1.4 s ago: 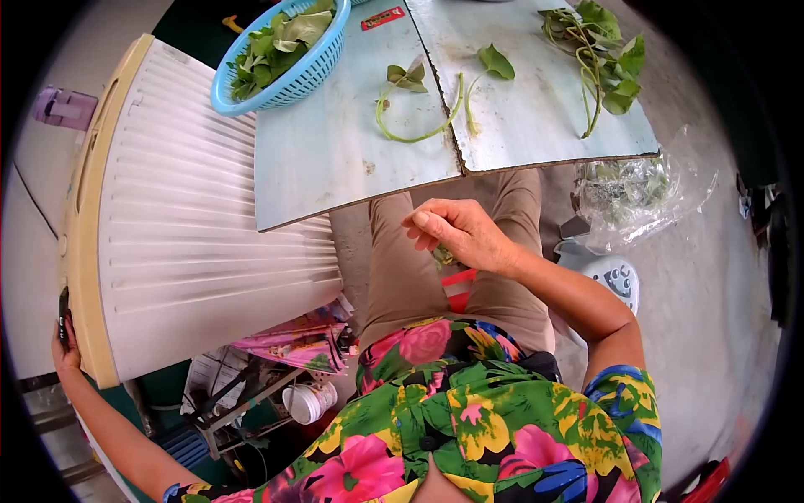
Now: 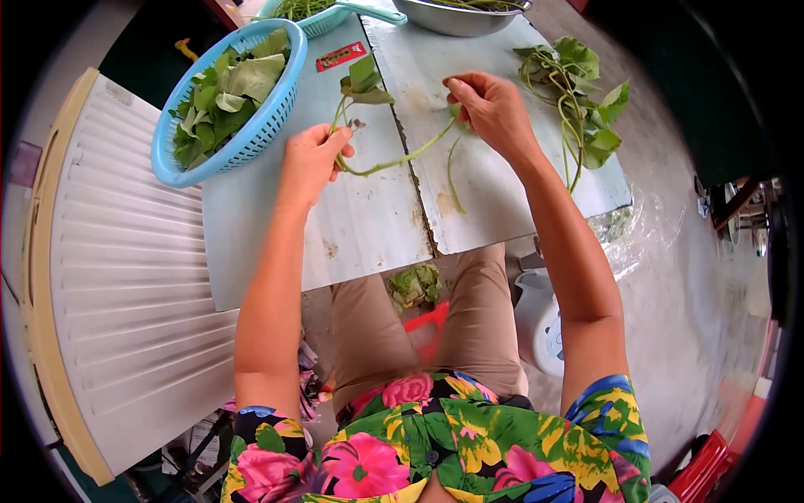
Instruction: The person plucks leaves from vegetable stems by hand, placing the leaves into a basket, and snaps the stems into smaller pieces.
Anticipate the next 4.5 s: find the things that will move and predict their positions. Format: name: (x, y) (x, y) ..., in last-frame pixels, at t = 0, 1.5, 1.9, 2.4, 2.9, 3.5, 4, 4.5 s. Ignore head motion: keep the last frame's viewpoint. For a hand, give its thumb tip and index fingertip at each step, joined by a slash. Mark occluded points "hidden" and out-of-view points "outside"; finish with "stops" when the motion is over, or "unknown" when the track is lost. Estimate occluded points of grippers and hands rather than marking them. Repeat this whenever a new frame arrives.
curved green vine with small leaves: (371, 171) (390, 142) (350, 157) (348, 165) stops
large heart-shaped green leaf: (460, 113) (433, 60) (380, 72) (380, 73) (376, 86) (377, 86) (366, 90) (393, 81)
thin green leaf stalk: (451, 170) (407, 136) (373, 142) (373, 153) (365, 156) (364, 157) (363, 159) (364, 149)
small green leaf with thin stalk: (364, 78) hidden (325, 90) stops
left hand: (351, 132)/(351, 143) (413, 97)/(414, 95) (372, 103)/(376, 99) (380, 106)/(384, 99) (373, 102)/(375, 106) (369, 101)/(376, 106) stops
right hand: (453, 84)/(447, 88) (451, 34)/(455, 39) (396, 69)/(401, 51) (380, 82)/(380, 88) (387, 76)/(382, 86) (438, 58)/(429, 57) (372, 116)/(363, 90) (383, 84)/(385, 87)

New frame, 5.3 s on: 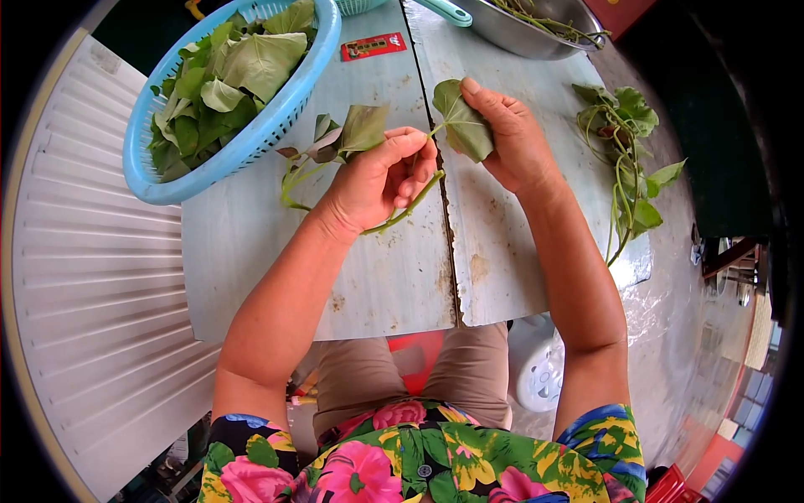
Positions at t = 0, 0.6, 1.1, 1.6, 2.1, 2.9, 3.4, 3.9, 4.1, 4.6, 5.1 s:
curved green vine with small leaves: (374, 230) (376, 228) (344, 208) (336, 212) (334, 214) (340, 190) (348, 200) (352, 204) (343, 228) (337, 218) (335, 217)
large heart-shaped green leaf: (462, 121) (445, 85) (424, 112) (437, 116) (419, 119) (463, 127) outside hidden hidden hidden hidden
thin green leaf stalk: (430, 137) (430, 123) (405, 165) (410, 162) (417, 152) (428, 139) (430, 129) (426, 130) (423, 122) (435, 123) (491, 73)
small green leaf with thin stalk: (363, 127) (366, 138) (367, 210) (372, 217) (365, 219) (385, 205) (388, 224) (393, 222) (374, 251) (348, 243) (359, 243)
left hand: (418, 134)/(425, 160) (419, 127)/(427, 144) (420, 123)/(426, 127) (421, 129)/(430, 141) (418, 128)/(434, 135) (428, 134)/(438, 144) (424, 132)/(437, 143) (422, 129)/(437, 142) (414, 126)/(430, 142) (422, 127)/(437, 140) (422, 130)/(428, 148)
right hand: (470, 83)/(449, 101) (480, 75)/(443, 89) (432, 114)/(426, 124) (511, 69)/(510, 72) (437, 130)/(428, 117) (449, 123)/(449, 118) outside outside (451, 76)/(437, 89) (451, 103)/(444, 116) (558, 63)/(541, 61)

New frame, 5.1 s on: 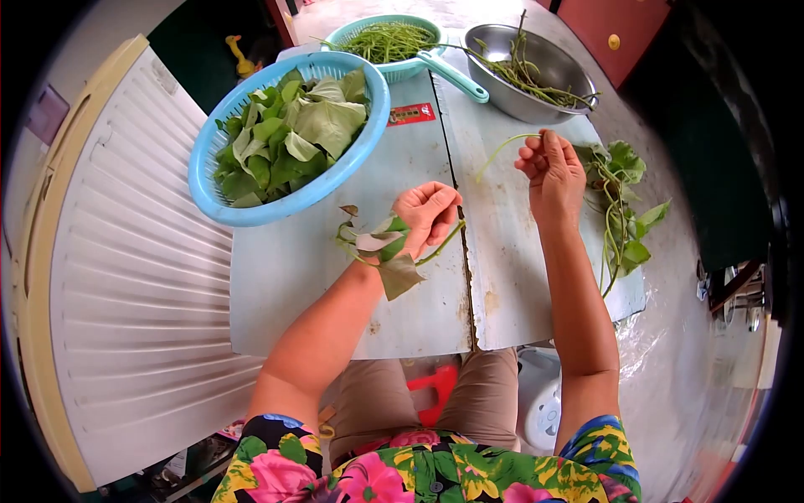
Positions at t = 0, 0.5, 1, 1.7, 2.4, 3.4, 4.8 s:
curved green vine with small leaves: (381, 255) (383, 257) (373, 267) (373, 254) (450, 209) (437, 221) (442, 219)
thin green leaf stalk: (502, 146) outside hidden hidden hidden hidden hidden
small green leaf with thin stalk: (398, 277) (407, 284) (384, 295) (373, 326) (523, 183) hidden (513, 137)
left hand: (451, 191)/(454, 205) (453, 192)/(459, 208) (423, 172)/(430, 195) (431, 179)/(437, 202) (406, 157)/(424, 164) (425, 178)/(436, 185) (424, 176)/(427, 193)
right hand: (552, 134)/(540, 133) outside (455, 185)/(458, 201) (433, 287)/(417, 276) (468, 220)/(447, 213) (491, 151)/(464, 163) (502, 154)/(498, 155)

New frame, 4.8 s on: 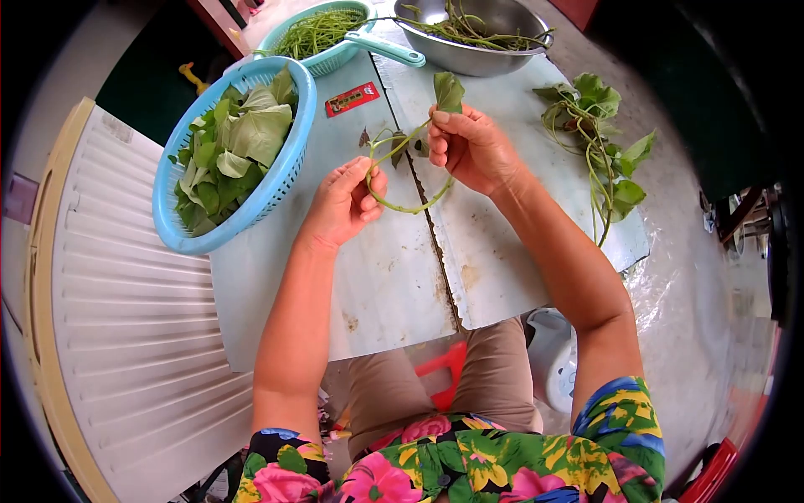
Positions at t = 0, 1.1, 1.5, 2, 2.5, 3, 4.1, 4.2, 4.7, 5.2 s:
curved green vine with small leaves: (381, 200) (388, 201) (371, 179) (403, 237) stops
small green leaf with thin stalk: (447, 92) (443, 136) (456, 158) (452, 139) (451, 114) (317, 117) (413, 138) (415, 141) (354, 95) (360, 103)
left hand: (364, 159)/(371, 174) (372, 165)/(382, 172) (365, 160)/(371, 173) (355, 150)/(368, 163) (378, 161)/(398, 174) (360, 153)/(372, 147) (371, 158)/(371, 149) (371, 157)/(370, 148) (359, 155)/(376, 151) (353, 154)/(369, 148)
right hand: (438, 113)/(435, 116) (392, 166)/(389, 175) (383, 222)/(374, 215) (393, 172)/(395, 185) (411, 138)/(408, 153) (391, 182)/(400, 194) (419, 123)/(432, 88) (421, 121)/(428, 95) (422, 122)/(415, 137) (394, 180)/(400, 181)

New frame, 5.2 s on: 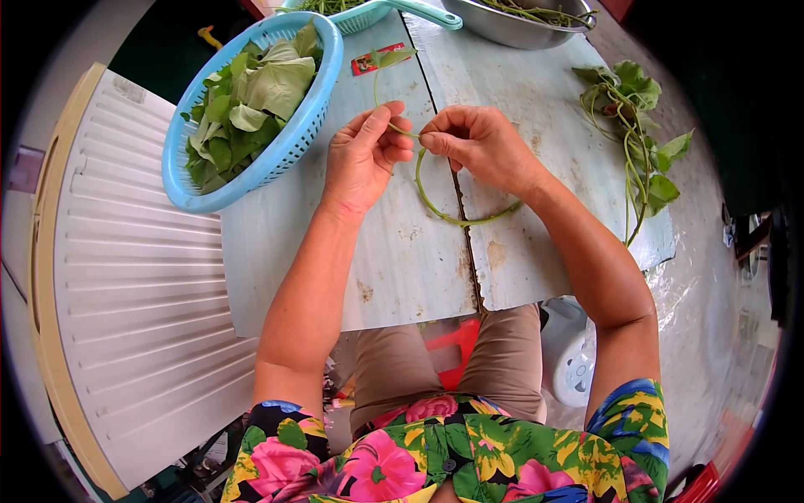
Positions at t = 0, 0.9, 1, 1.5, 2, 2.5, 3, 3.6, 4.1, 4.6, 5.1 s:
small green leaf with thin stalk: (392, 58) (370, 100) (374, 109) (458, 66) (439, 106) (401, 109) (406, 111) (409, 112) (429, 128) (439, 125) (443, 125)
left hand: (380, 111)/(399, 107) (414, 125)/(418, 134) (421, 130)/(425, 140) (433, 141)/(435, 159) (399, 122)/(424, 127) (398, 120)/(404, 118) (406, 129)/(407, 134) (407, 130)/(413, 135) (424, 143)/(424, 146) (428, 147)/(430, 150) (428, 148)/(436, 152)
right hand: (424, 143)/(430, 145) (439, 130)/(443, 130) (441, 120)/(444, 125) (444, 101)/(434, 111) (421, 148)/(428, 173) (423, 142)/(427, 156) (430, 112)/(437, 148) (427, 128)/(432, 139) (440, 112)/(429, 128) (453, 100)/(435, 112) (458, 95)/(442, 108)

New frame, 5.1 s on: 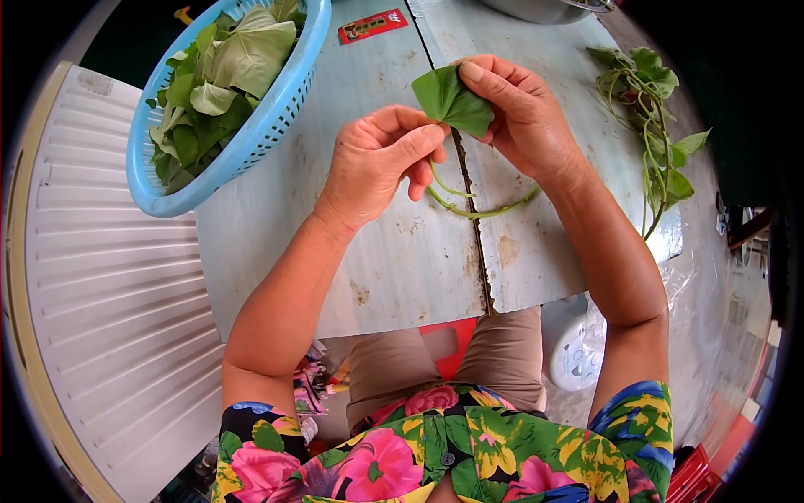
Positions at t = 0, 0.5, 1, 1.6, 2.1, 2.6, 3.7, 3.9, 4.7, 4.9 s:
small green leaf with thin stalk: (452, 101) (447, 100) (436, 94) (415, 84) (401, 84) (398, 85) (456, 115) (464, 121) (460, 55) (481, 37)
left hand: (434, 128)/(442, 133) (426, 119)/(434, 130) (421, 117)/(430, 122) (415, 114)/(420, 112) (396, 99)/(420, 109) (403, 105)/(428, 109) (414, 116)/(422, 125) (417, 117)/(423, 128) (408, 112)/(416, 124) (416, 115)/(420, 125)
right hand: (473, 65)/(452, 79) (491, 50)/(484, 54) (446, 119)/(446, 96) (441, 121)/(437, 109) (437, 126)/(430, 107) (439, 117)/(418, 95) (443, 114)/(436, 99) (448, 119)/(441, 105) (484, 53)/(481, 45) (504, 22)/(498, 16)

